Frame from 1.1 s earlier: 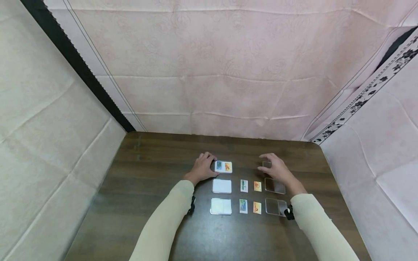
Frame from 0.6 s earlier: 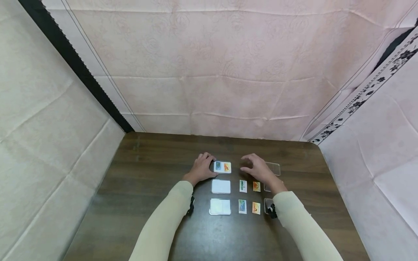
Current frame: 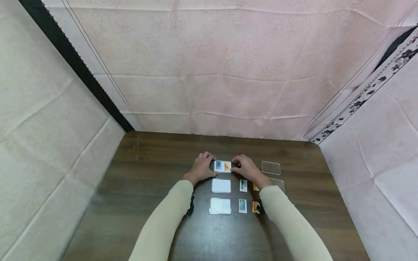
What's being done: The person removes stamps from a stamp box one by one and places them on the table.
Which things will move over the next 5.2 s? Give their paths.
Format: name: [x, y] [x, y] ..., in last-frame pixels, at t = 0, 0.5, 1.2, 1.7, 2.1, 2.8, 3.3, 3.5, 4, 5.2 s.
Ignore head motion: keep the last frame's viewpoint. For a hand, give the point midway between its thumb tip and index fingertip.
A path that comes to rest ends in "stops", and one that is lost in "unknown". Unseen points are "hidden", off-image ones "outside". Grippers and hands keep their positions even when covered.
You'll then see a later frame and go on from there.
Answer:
orange postage stamp: [227, 167] [227, 166] [228, 167] [227, 166] [229, 164] [241, 163] [249, 164] [251, 165] [254, 167] [253, 168]
right hand: [229, 166] [228, 165] [228, 165] [227, 163] [230, 161] [241, 159] [249, 161] [251, 162] [254, 164] [250, 162]

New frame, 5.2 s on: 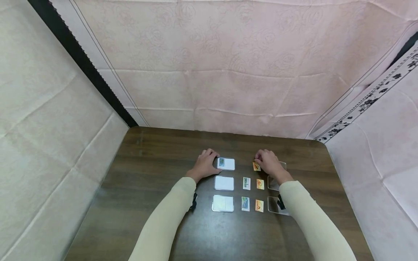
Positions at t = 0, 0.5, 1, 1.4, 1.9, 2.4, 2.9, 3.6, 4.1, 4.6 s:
blue postage stamp: [222, 163] [222, 163] [222, 163] [222, 163] [222, 163] [222, 163] [222, 163] [228, 160] [237, 159] [243, 163]
right hand: [254, 160] [244, 159] [232, 160] [225, 161] [223, 162] [222, 162] [222, 160] [229, 155] [238, 154] [244, 158]

